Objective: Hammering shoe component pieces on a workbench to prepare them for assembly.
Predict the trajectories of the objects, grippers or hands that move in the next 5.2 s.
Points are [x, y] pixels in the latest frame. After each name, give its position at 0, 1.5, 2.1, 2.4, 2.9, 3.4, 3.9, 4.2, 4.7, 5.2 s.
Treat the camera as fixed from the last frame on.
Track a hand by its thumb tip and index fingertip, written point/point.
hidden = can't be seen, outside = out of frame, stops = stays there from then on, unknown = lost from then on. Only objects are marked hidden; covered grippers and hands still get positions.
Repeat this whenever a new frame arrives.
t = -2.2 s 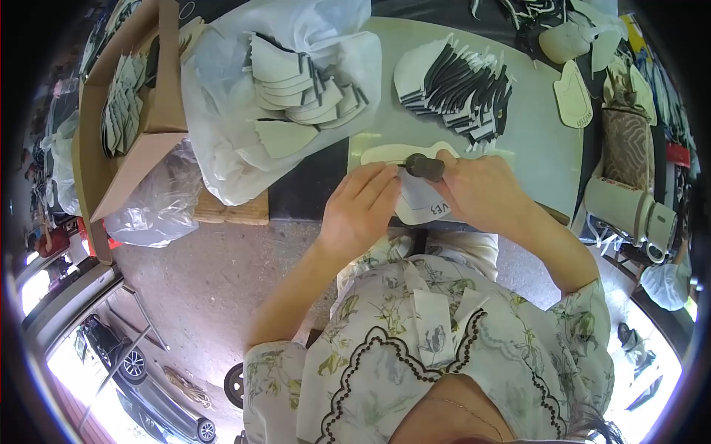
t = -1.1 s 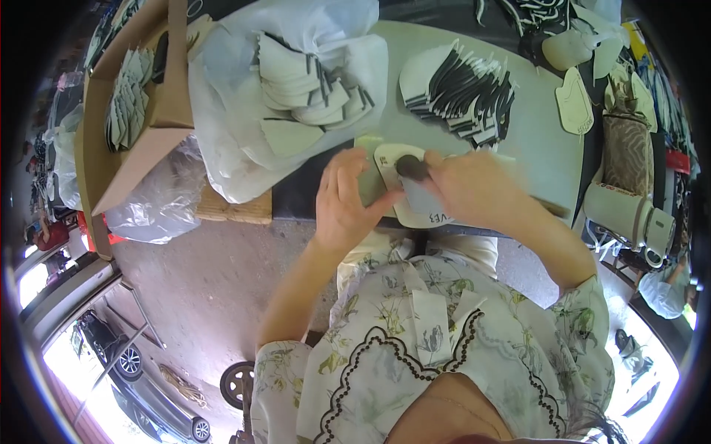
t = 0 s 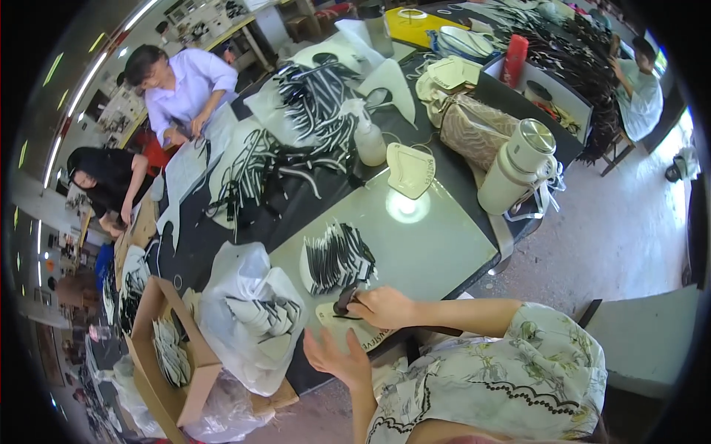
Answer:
dark hammer with wooden handle: [353, 303] [365, 282] [378, 271] [375, 271] [374, 275] [366, 290] [380, 304] [386, 304] [386, 300] [383, 306]
white shoe piece with black trim: hidden hidden [314, 310] [354, 318] [360, 321] [358, 323] [370, 327] stops
left hand: [352, 331]/[333, 329] [283, 283]/[262, 266] [317, 311]/[307, 314] [361, 319]/[345, 321] [364, 323]/[349, 327] [356, 334]/[350, 342] [368, 341]/[361, 348] [364, 328]/[357, 320] stops
right hand: [350, 309]/[364, 306] [360, 290]/[374, 297] [370, 279]/[385, 292] [368, 276]/[381, 290] [367, 285]/[377, 295] [363, 304]/[372, 303] [382, 308]/[395, 297] [391, 313]/[400, 301] [391, 307]/[399, 296] [386, 312]/[399, 301]

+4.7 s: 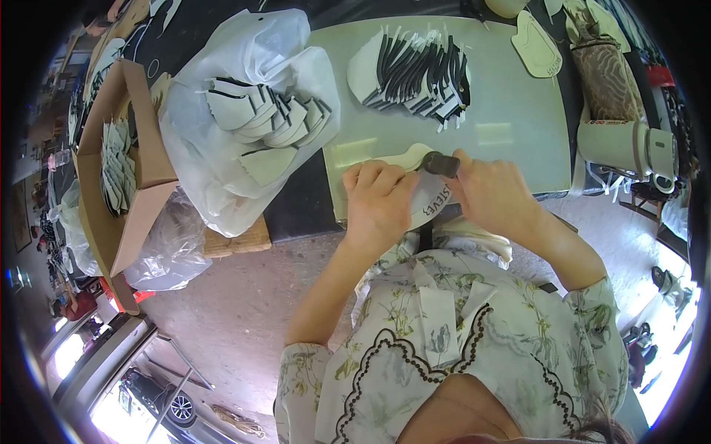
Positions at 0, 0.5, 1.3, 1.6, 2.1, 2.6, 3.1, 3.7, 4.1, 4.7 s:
dark hammer with wooden handle: [448, 166] [443, 171] [433, 175] [429, 177] [425, 180] [425, 176] [417, 178] [400, 178] [392, 173] [404, 173]
cream template card with black lettering: [409, 186] [406, 186] [402, 185] [399, 184] [397, 185] [399, 185] [397, 185] [395, 188] [393, 190] [402, 191]
white shoe piece with black trim: [417, 194] [412, 192] [408, 193] [405, 195] [402, 196] [406, 198] [405, 198] [406, 205] [403, 202] [408, 199]
left hand: [406, 188]/[416, 176] [401, 193]/[410, 177] [397, 200]/[395, 179] [394, 200]/[392, 180] [387, 199]/[383, 182] [396, 205]/[387, 183] [397, 214]/[387, 191] [398, 216]/[386, 197] [396, 219]/[386, 202] [383, 213]/[384, 193]
right hand: [451, 178]/[466, 170] [445, 183]/[465, 177] [435, 184]/[452, 174] [432, 188]/[451, 178] [427, 190]/[448, 180] [425, 187]/[447, 180] [422, 188]/[441, 179] [405, 188]/[427, 177] [396, 181]/[417, 167] [412, 182]/[424, 168]

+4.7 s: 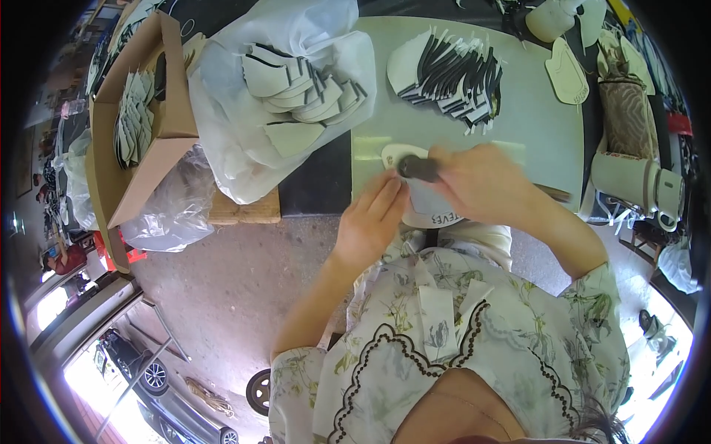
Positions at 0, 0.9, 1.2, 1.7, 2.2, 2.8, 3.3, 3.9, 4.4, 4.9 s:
dark hammer with wooden handle: [427, 170] [467, 143] [462, 144] [459, 135] [479, 142] [478, 120] [478, 124] [480, 131] [466, 132] [461, 141]
cream template card with black lettering: [422, 186] [429, 169] stops
white shoe piece with black trim: [425, 196] [427, 177] [433, 180] hidden hidden hidden hidden hidden hidden hidden
white shoe piece with black trim: hidden hidden hidden hidden [395, 59] [408, 147] [416, 168] [418, 169] [427, 169] [420, 169]
left hand: [399, 206]/[404, 187] [422, 175]/[406, 155] [422, 168]/[412, 155] [241, 65]/[226, 59] [400, 64]/[398, 41] [391, 136]/[376, 132] [408, 168]/[391, 142] [407, 166]/[394, 138] [416, 168]/[402, 150] [405, 171]/[389, 144]
right hand: [434, 180]/[446, 168] [459, 151]/[462, 167] [454, 153]/[458, 166] [455, 143]/[459, 156] [472, 143]/[473, 165] [471, 123]/[467, 147] [471, 130]/[460, 145] [471, 138]/[457, 150] [458, 145]/[450, 154] [454, 157]/[446, 158]

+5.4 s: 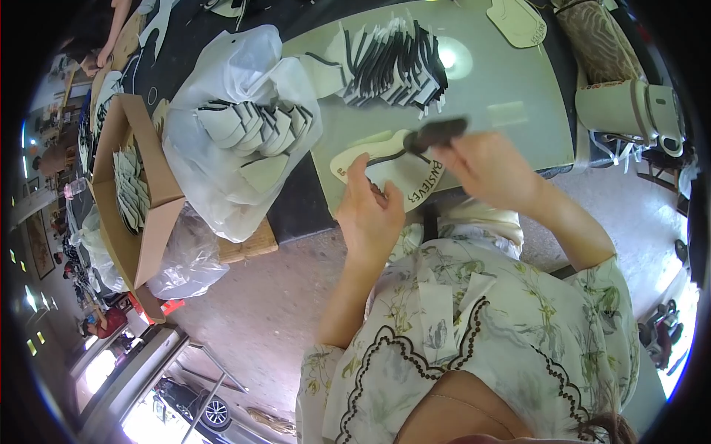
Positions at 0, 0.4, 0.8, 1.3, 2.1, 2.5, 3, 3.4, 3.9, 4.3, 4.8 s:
dark hammer with wooden handle: [442, 134] [429, 163] [432, 158] [429, 160] [419, 168] [408, 170] [410, 163] [407, 169] [388, 165] [387, 164] [377, 166]
left hand: [389, 184]/[366, 159] [393, 174]/[391, 161] [396, 180]/[405, 165] [383, 183]/[393, 167] [378, 188]/[383, 170] [380, 191]/[381, 169] [378, 192]/[373, 171] [381, 198]/[374, 179] [381, 204]/[374, 180] [372, 196]/[360, 176] [370, 188]/[354, 176]
right hand: [438, 152]/[452, 148] [435, 175]/[456, 168] [436, 170]/[459, 165] [433, 170]/[455, 160] [425, 175]/[445, 164] [423, 181]/[437, 166] [415, 177]/[437, 164] [409, 177]/[430, 163] [397, 173]/[416, 160] [397, 173]/[413, 157] [383, 169]/[402, 152]

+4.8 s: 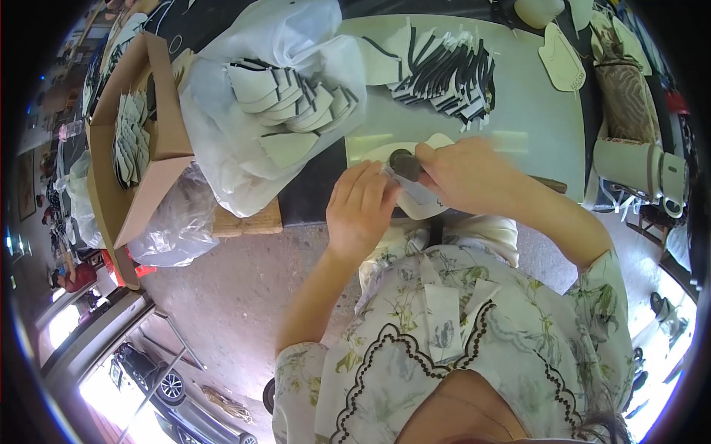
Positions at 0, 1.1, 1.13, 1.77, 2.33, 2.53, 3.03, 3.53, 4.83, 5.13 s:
dark hammer with wooden handle: [410, 168] [481, 154] [473, 150] [449, 145] [455, 144] [458, 149] [489, 136] [487, 123] [483, 127] [473, 125]
cream template card with black lettering: [410, 175] [413, 178] [413, 178] [413, 178] [413, 178] [413, 178] [413, 178] [433, 161] stops
white shoe piece with black trim: [381, 62] [381, 62] [381, 62] [381, 62] [381, 62] [381, 74] [397, 166] [432, 166] stops
left hand: [393, 188]/[384, 172] [388, 172]/[381, 150] [393, 175]/[380, 153] [409, 169]/[395, 156] [325, 61]/[320, 23] [360, 64]/[372, 40] [383, 160]/[390, 140] [414, 154]/[424, 137] [419, 154]/[423, 142] [422, 152]/[419, 138]
right hand: [417, 172]/[437, 160] [462, 175]/[466, 183] [460, 167]/[462, 180] [443, 153]/[444, 163] [446, 152]/[448, 166] [453, 158]/[455, 170] [484, 141]/[481, 162] [481, 125]/[479, 151] [475, 133]/[470, 151] [467, 134]/[458, 144]

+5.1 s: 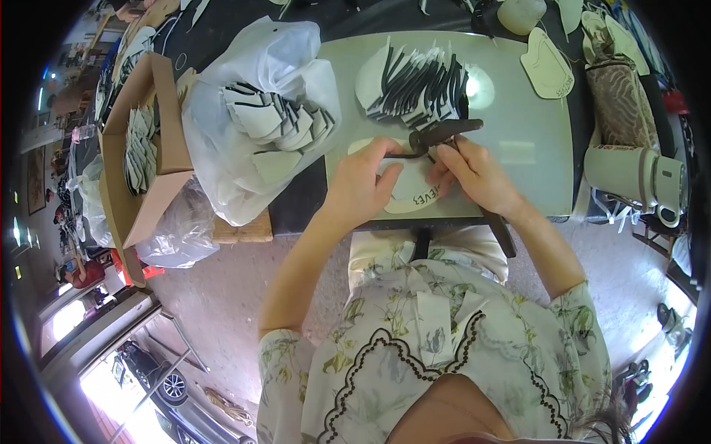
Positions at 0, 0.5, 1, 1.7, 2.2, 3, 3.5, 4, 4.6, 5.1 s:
dark hammer with wooden handle: [449, 138] [453, 139] [449, 166] [453, 165] [450, 161] [434, 168] [446, 165] [435, 164] [427, 160] [403, 153]
white shoe piece with black trim: [405, 179] [409, 176] [414, 180] [424, 187] [418, 187] [413, 185] [414, 184] [415, 183] [403, 180] [403, 182]
left hand: [398, 166]/[396, 152] [412, 178]/[400, 150] [408, 179]/[407, 155] [409, 182]/[421, 168] [401, 181]/[411, 167] [396, 182]/[402, 163] [395, 187]/[397, 164] [402, 203]/[394, 170] [378, 194]/[380, 165] [381, 195]/[382, 166]
right hand: [440, 147]/[435, 157] [444, 148]/[441, 159] [451, 179]/[471, 175] [459, 177]/[475, 170] [453, 174]/[469, 166] [441, 177]/[457, 169] [437, 175]/[453, 167] [429, 176]/[450, 171] [427, 169]/[448, 163] [408, 166]/[431, 156]

